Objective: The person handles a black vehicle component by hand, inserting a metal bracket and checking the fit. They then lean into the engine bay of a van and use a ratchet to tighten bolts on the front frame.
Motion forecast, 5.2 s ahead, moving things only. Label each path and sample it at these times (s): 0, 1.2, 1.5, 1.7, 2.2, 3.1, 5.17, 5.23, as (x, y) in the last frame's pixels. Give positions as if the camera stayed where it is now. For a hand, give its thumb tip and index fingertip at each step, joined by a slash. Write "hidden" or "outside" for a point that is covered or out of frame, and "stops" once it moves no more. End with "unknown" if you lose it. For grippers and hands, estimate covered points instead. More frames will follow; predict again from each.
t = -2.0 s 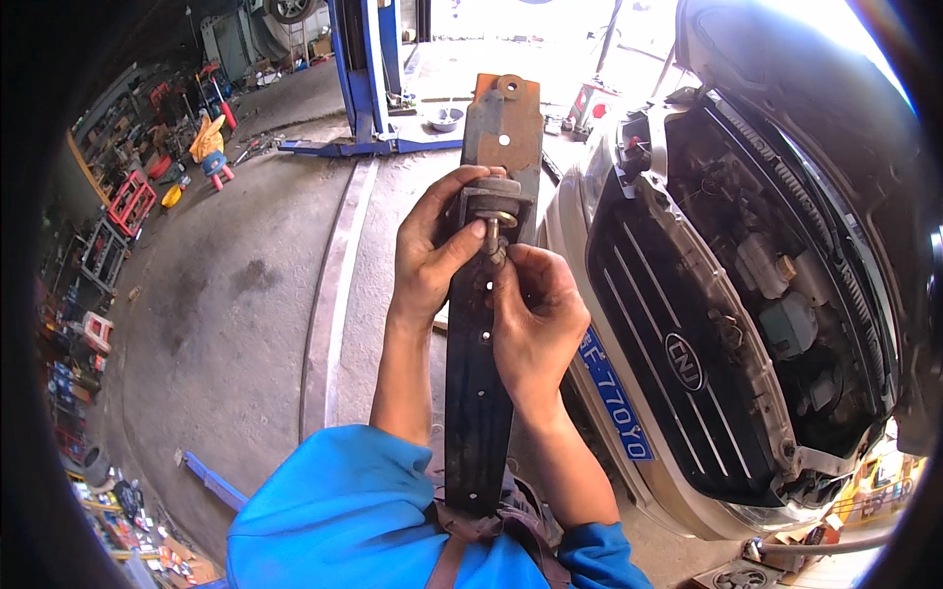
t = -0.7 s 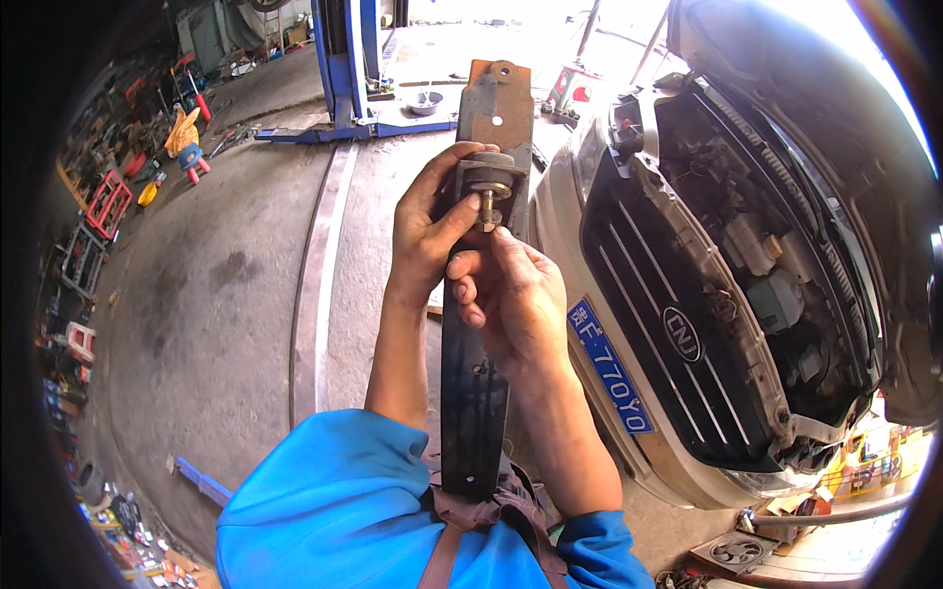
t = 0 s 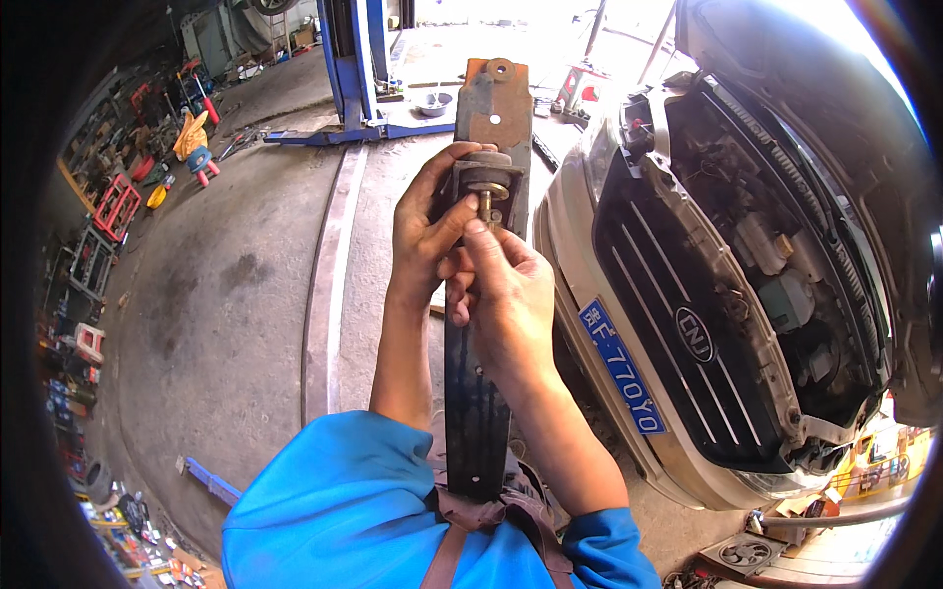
long black metal crossmember with rubber mount: (463, 324) (471, 340) (475, 249) (479, 256) (499, 259) (522, 237) (453, 202) (499, 209)
brass bolt with nut: (486, 211) (488, 213) (491, 210) (499, 206) (515, 201) (518, 189) hidden hidden
left hand: (477, 198)/(473, 146) (478, 188)/(480, 147) (485, 184)/(484, 144) (491, 182)/(490, 142) (508, 179)/(508, 140) (497, 168)/(508, 140) (433, 125)/(434, 104) (473, 120)/(490, 102)
right hand: (489, 221)/(460, 239) (493, 241)/(477, 237) (480, 267)/(518, 217) (496, 272)/(520, 217) (511, 277)/(533, 215) (512, 267)/(546, 208) (433, 279)/(441, 267) (459, 275)/(471, 264)

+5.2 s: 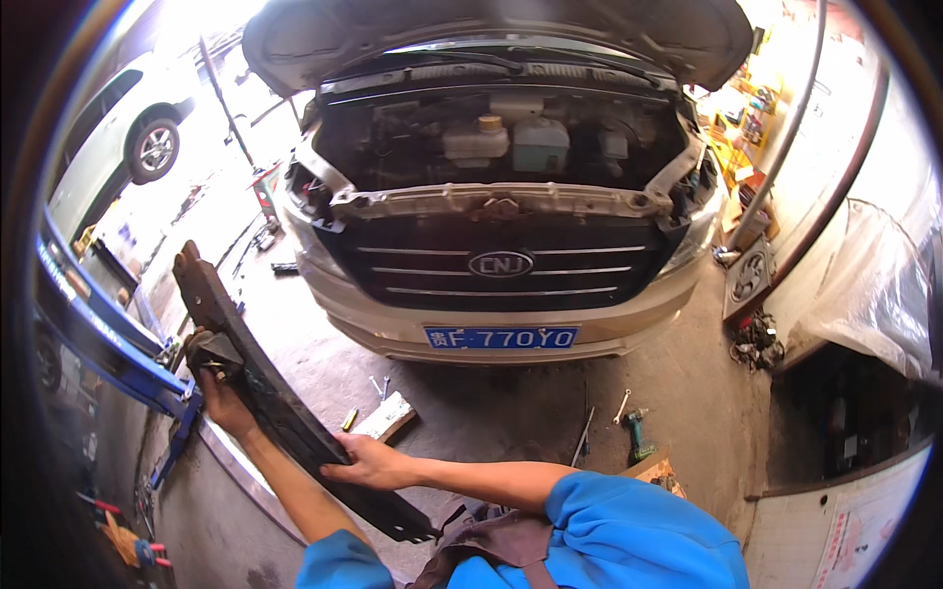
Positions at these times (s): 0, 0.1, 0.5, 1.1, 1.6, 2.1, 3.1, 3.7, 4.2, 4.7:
long black metal crossmember with rubber mount: (277, 412) (302, 381) (371, 439) (435, 403) (457, 404) (484, 404) (414, 537) (426, 432) (424, 367) (433, 367)
round dark metal washer: hidden hidden hidden hidden hidden hidden (366, 484) (378, 360) hidden hidden
left hand: (214, 379)/(201, 364) (225, 351)/(221, 324) (366, 412)/(364, 404) (462, 361)/(460, 365) (464, 354)/(465, 358) (459, 418)/(449, 406) (416, 567)/(420, 542) (405, 495)/(405, 462) (432, 423)/(429, 392) (446, 423)/(440, 392)
right hand: (321, 473)/(320, 457) (333, 449)/(333, 430) (480, 404)/(460, 399) (676, 99)/(678, 104) (669, 102)/(673, 106) (635, 93)/(627, 90) (390, 472)/(362, 459) (386, 360)/(356, 347) (432, 313)/(413, 296) (435, 318)/(412, 293)

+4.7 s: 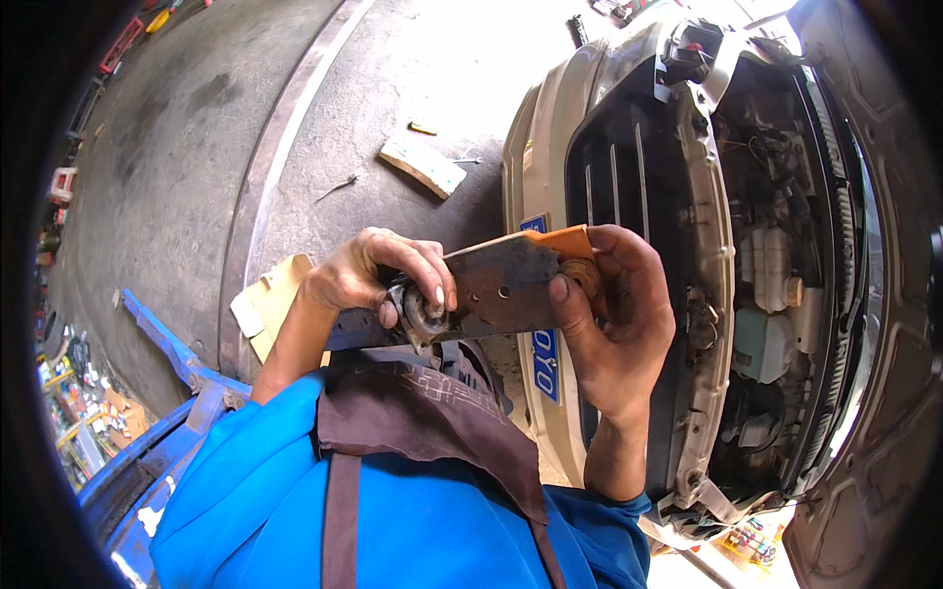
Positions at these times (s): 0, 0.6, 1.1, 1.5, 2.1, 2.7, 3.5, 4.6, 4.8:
long black metal crossmember with rubber mount: (469, 294) (453, 318) (416, 333) (463, 353) (545, 314) (545, 308) (369, 201) outside outside
round dark metal washer: hidden hidden hidden hidden (708, 457) (726, 470) hidden hidden hidden
left hand: (381, 338)/(433, 302) (349, 358)/(402, 326) (331, 294)/(361, 279) (396, 273)/(422, 251) (528, 291)/(546, 277) (556, 280)/(552, 258) (289, 228)/(288, 161) outside outside
right hand: (558, 281)/(597, 231) (517, 312)/(548, 289) (515, 292)/(537, 288) (599, 316)/(592, 320) (709, 460)/(706, 450) (728, 473)/(724, 464) (642, 348)/(633, 345) (351, 19)/(377, 7) outside

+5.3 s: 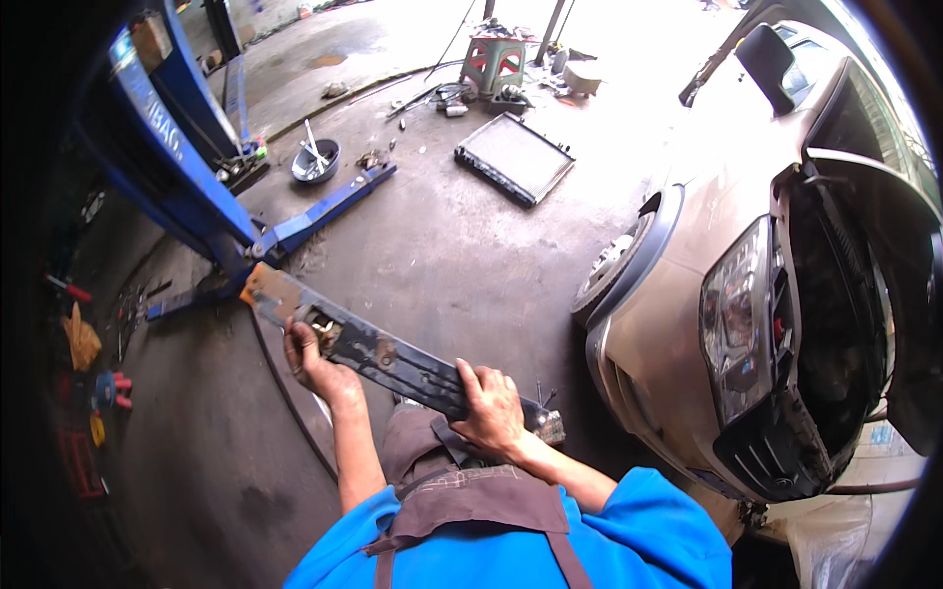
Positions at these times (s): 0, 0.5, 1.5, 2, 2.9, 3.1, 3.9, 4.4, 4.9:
long black metal crossmember with rubber mount: (383, 356) (450, 286) (492, 185) (461, 141) (406, 137) (397, 152) (358, 183) (345, 181) (345, 181)
brass bolt with nut: (324, 330) (425, 161) hidden hidden hidden hidden hidden hidden hidden
left hand: (295, 325)/(290, 317) (409, 150)/(412, 145) (465, 83)/(464, 98) (432, 50)/(437, 61) (364, 65)/(365, 70) (348, 89)/(346, 92) (324, 100)/(322, 103) (342, 98)/(339, 101) (375, 69)/(370, 72)
right hand: (459, 419)/(462, 361) (461, 280)/(492, 242) (469, 102)/(495, 100) (442, 60)/(461, 60) (391, 58)/(401, 56) (376, 77)/(386, 74) (353, 124)/(362, 115) (404, 106)/(407, 108) (379, 123)/(372, 129)

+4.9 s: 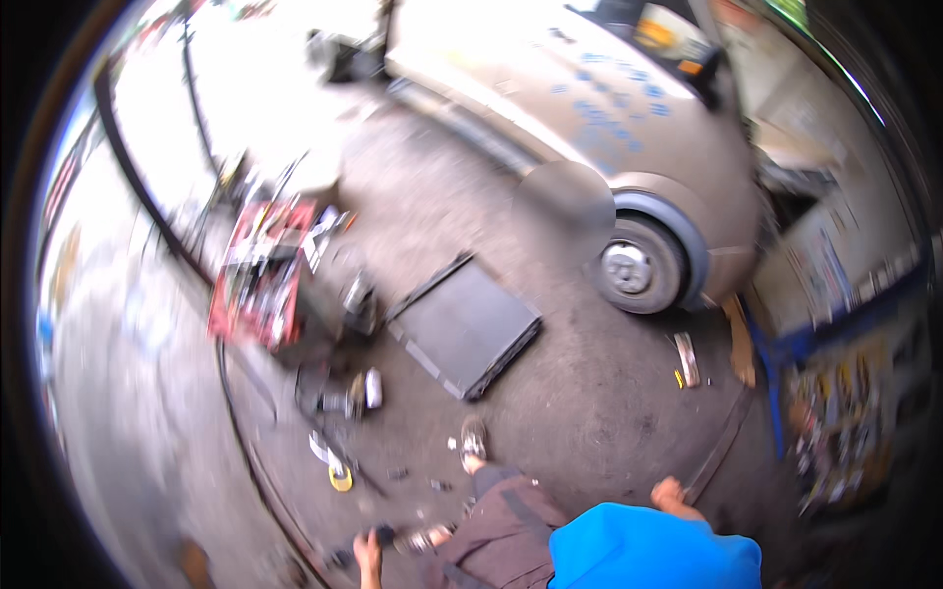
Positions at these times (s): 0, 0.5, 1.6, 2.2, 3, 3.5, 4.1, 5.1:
left hand: (374, 529)/(374, 537) (437, 432)/(435, 436) (757, 279)/(758, 278) (784, 252)/(784, 248) (786, 256)/(786, 253) (794, 274)/(790, 268) (800, 282)/(792, 279) (793, 265)/(789, 267)
right hand: (655, 485)/(660, 490) (588, 435)/(583, 438) (685, 448)/(684, 454) (803, 313)/(800, 312) (798, 231)/(795, 231) (785, 224)/(782, 222) (782, 229)/(779, 227) (767, 240)/(761, 237)

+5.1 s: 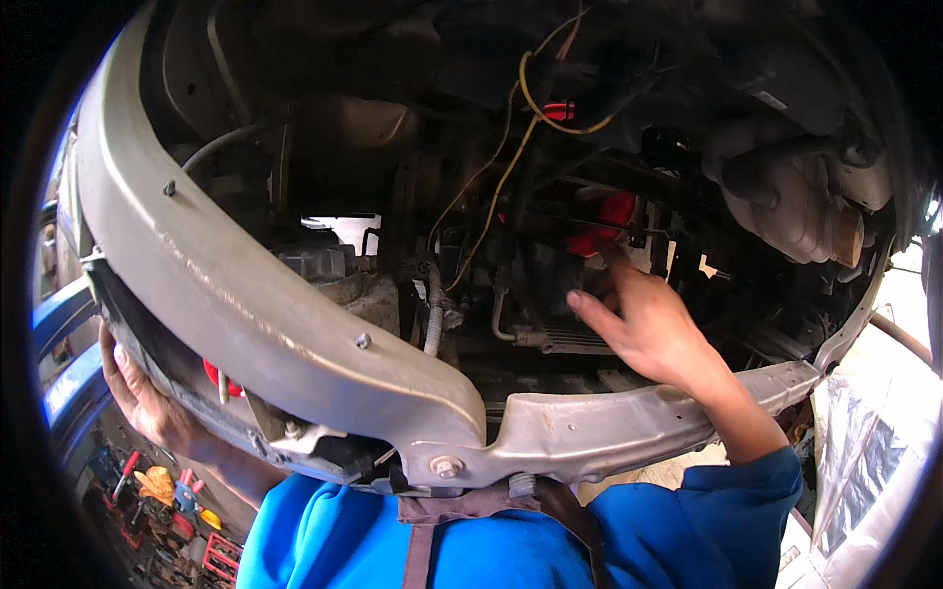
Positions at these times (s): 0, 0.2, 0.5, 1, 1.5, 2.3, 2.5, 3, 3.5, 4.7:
left hand: (116, 352)/(111, 319) (118, 375)/(109, 345) (115, 377)/(106, 347) (120, 374)/(108, 349) (116, 366)/(108, 338) (112, 373)/(109, 343) (111, 370)/(105, 343) (117, 376)/(100, 348) (124, 381)/(104, 350) (131, 380)/(113, 350)
right hand: (582, 300)/(607, 274) (549, 283)/(567, 271) (545, 290)/(560, 301) (569, 236)/(569, 246) (575, 245)/(578, 252) (604, 267)/(600, 291) (587, 297)/(591, 294) (575, 295)/(588, 301) unknown

